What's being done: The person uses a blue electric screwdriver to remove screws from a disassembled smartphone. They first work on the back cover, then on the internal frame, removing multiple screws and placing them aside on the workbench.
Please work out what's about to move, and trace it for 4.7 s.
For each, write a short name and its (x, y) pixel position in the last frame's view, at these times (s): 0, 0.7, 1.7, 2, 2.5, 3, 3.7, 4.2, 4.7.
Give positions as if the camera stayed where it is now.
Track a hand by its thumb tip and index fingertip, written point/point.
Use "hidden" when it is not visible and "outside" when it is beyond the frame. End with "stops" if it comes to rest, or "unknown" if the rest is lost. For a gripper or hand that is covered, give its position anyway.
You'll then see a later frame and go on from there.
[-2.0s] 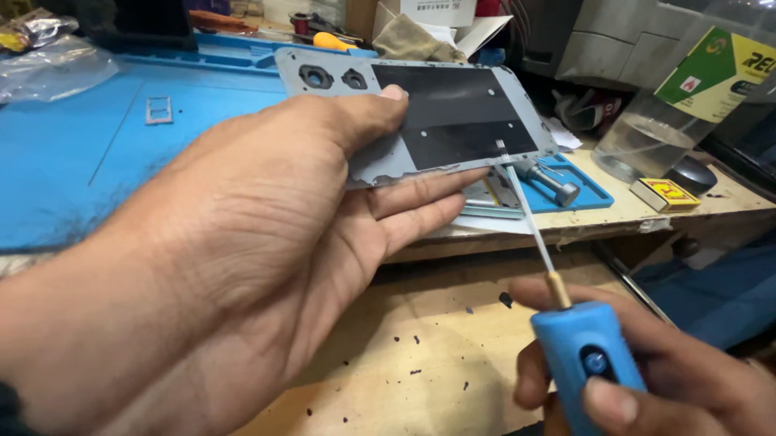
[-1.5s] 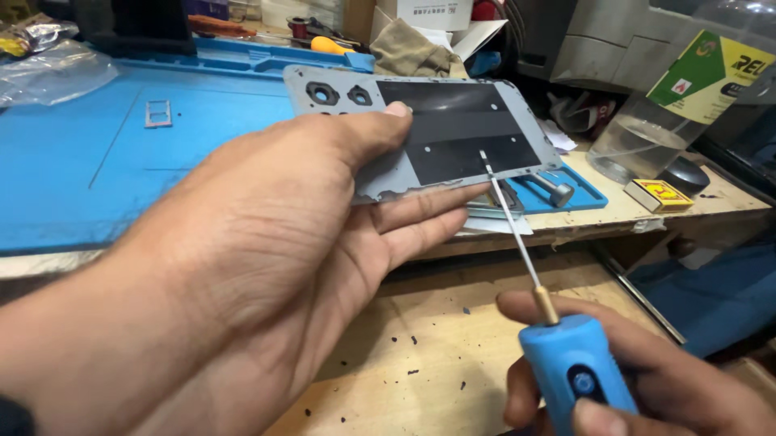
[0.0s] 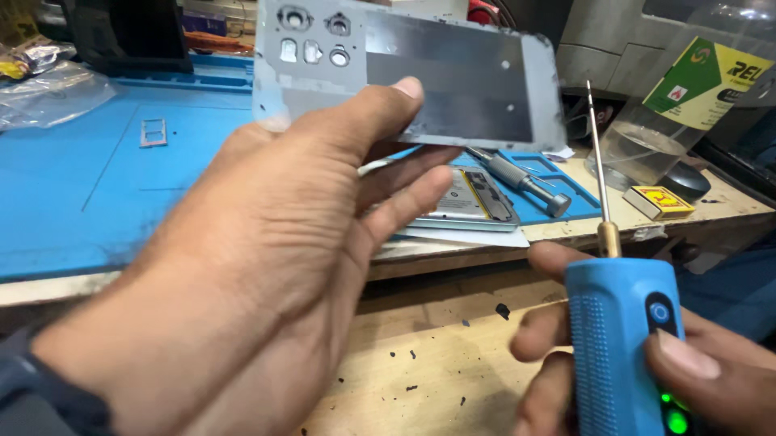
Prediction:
grey phone back cover: (406, 78) (346, 24) (342, 39) (342, 60) (336, 57) (340, 47) outside outside hidden
blue electric screwdriver: (623, 315) (546, 349) (566, 361) (556, 399) (618, 435) outside outside outside outside
left hand: (412, 80)/(417, 104) (302, 30)/(323, 114) (289, 44)/(325, 124) (289, 63)/(318, 150) (265, 63)/(305, 150) (243, 50)/(293, 158) (213, 10)/(281, 143) unknown
right hand: (660, 328)/(559, 267) (566, 395)/(511, 317) (575, 390)/(513, 314) outside/(508, 345) outside/(546, 365) outside/(590, 391) outside/(604, 377) outside/(620, 371) outside/(646, 412)

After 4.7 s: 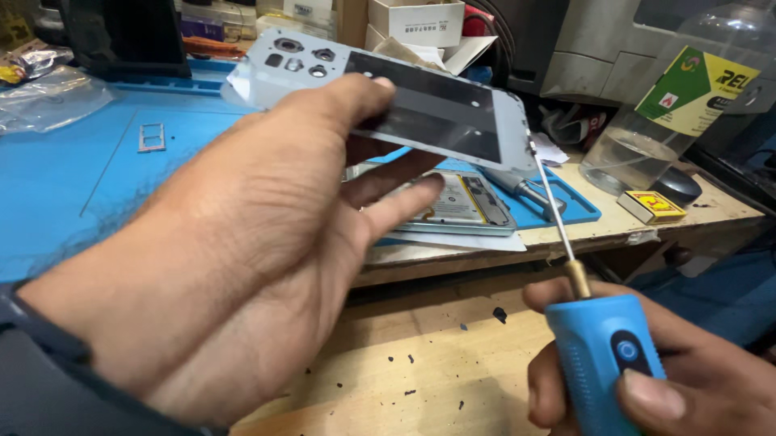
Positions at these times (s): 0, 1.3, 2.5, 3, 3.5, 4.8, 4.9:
grey phone back cover: (390, 101) (435, 75) (428, 65) (398, 57) (443, 36) (454, 55) (459, 52)
blue electric screwdriver: (603, 342) (609, 361) (630, 392) (634, 373) (663, 354) (635, 342) (636, 339)
left hand: (377, 81)/(407, 104) (498, 125)/(500, 167) (469, 111)/(442, 152) (422, 112)/(390, 133) (463, 66)/(474, 123) (436, 35)/(427, 111) (442, 34)/(442, 106)
right hand: (623, 365)/(549, 301) (621, 413)/(554, 332) (666, 372)/(578, 349) (641, 429)/(568, 330) (669, 395)/(597, 308) (627, 394)/(589, 297) (628, 388)/(592, 294)

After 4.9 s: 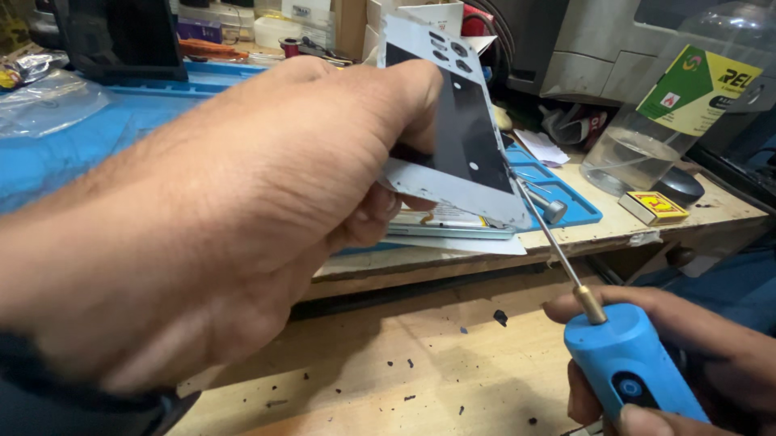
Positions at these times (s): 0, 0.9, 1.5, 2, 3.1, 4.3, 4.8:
grey phone back cover: (451, 119) (467, 133) (480, 143) (491, 158) (516, 171) (292, 99) (258, 131)
blue electric screwdriver: (618, 354) (613, 309) (616, 290) (610, 266) (635, 246) (629, 268) (628, 266)
left hand: (436, 102)/(437, 165) (445, 80)/(442, 140) (454, 85)/(458, 148) (458, 97)/(445, 176) (461, 124)/(404, 170) (295, 56)/(274, 84) (296, 70)/(280, 55)
right hand: (610, 399)/(580, 310) (616, 348)/(586, 274) (615, 322)/(588, 252) (604, 287)/(582, 231) (627, 260)/(610, 214) (640, 279)/(599, 235) (640, 281)/(593, 235)

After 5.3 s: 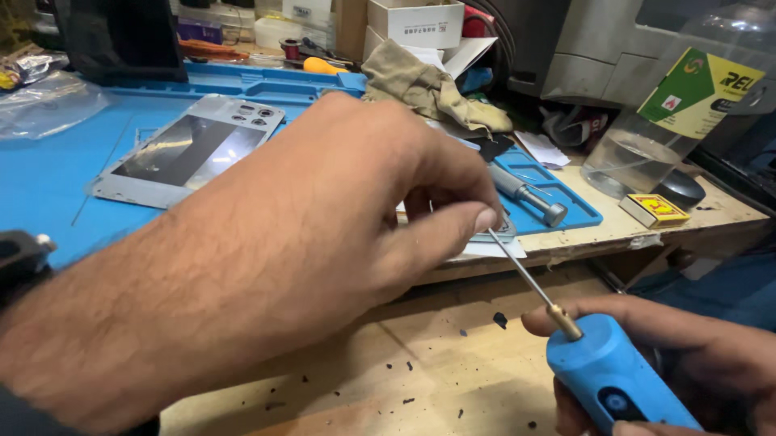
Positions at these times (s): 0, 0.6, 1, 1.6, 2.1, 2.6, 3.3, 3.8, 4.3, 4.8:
blue electric screwdriver: (604, 373) (653, 292) (638, 259) (634, 266) (632, 272) (629, 278) (641, 283) (641, 294) (645, 281) (644, 298)
left hand: (473, 226)/(474, 210) (564, 252)/(476, 274) (494, 254)/(437, 297) (536, 265)/(456, 299) (530, 281)/(454, 313) (510, 295)/(461, 326) (534, 285)/(468, 334) (535, 283)/(467, 324) (501, 280)/(444, 336) (518, 289)/(465, 329)
right hand: (607, 430)/(554, 328) (611, 335)/(604, 241) (610, 310)/(606, 231) (630, 323)/(605, 244) (630, 325)/(621, 245) (626, 336)/(598, 252) (658, 336)/(625, 254) (626, 346)/(602, 262) (627, 337)/(611, 251) (639, 349)/(613, 271)

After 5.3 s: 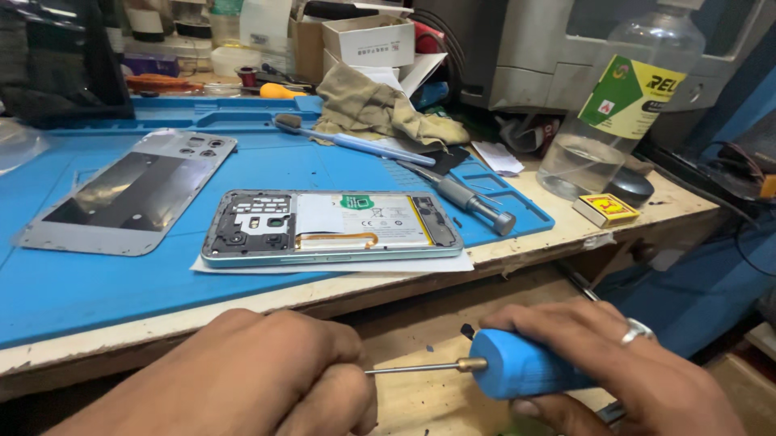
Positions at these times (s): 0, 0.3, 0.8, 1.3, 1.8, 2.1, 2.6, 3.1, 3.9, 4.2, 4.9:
blue electric screwdriver: (524, 366) (500, 352) (521, 326) (517, 318) (493, 306) (495, 307) (506, 306) (508, 291) (541, 279) (526, 264) (516, 273)
left hand: (380, 371)/(359, 373) (345, 370)/(316, 397) (338, 274)/(332, 305) (326, 221)/(323, 206) (310, 207)/(305, 189) (305, 213)/(295, 214) (310, 217)/(299, 201) (313, 202)/(298, 198) (316, 183)/(333, 172) (300, 188)/(279, 197) (307, 182)/(299, 199)
right hand: (527, 401)/(504, 314) (496, 392)/(475, 309) (522, 376)/(490, 287) (532, 333)/(512, 296) (495, 332)/(482, 285) (503, 334)/(492, 282) (520, 329)/(498, 282) (525, 325)/(516, 258) (518, 319)/(513, 236) (495, 310)/(503, 215) (491, 321)/(495, 229)

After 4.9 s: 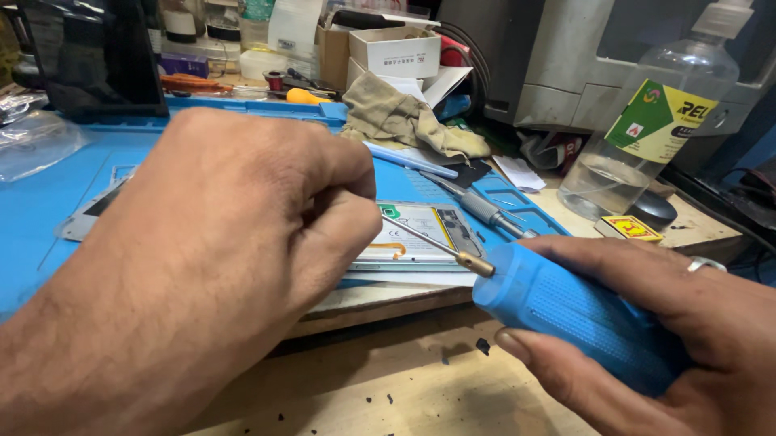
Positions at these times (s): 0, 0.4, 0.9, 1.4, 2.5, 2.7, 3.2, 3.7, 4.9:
blue electric screwdriver: (548, 303) (572, 284) (560, 297) (558, 289) (551, 254) (533, 248) (484, 282) (389, 307) (636, 209)
left hand: (356, 205)/(344, 219) (370, 168)/(372, 141) (369, 165)/(366, 146) (355, 157)/(342, 153) (288, 135)/(283, 173) (259, 103)/(242, 181) (215, 120)/(224, 148) (90, 149)/(79, 199) (240, 57)/(214, 124)
right hand: (519, 345)/(525, 257) (541, 313)/(560, 254) (535, 332)/(543, 269) (533, 337)/(542, 265) (526, 305)/(542, 186) (492, 315)/(490, 168) (478, 345)/(462, 190) (390, 377)/(371, 196) (543, 292)/(543, 113)

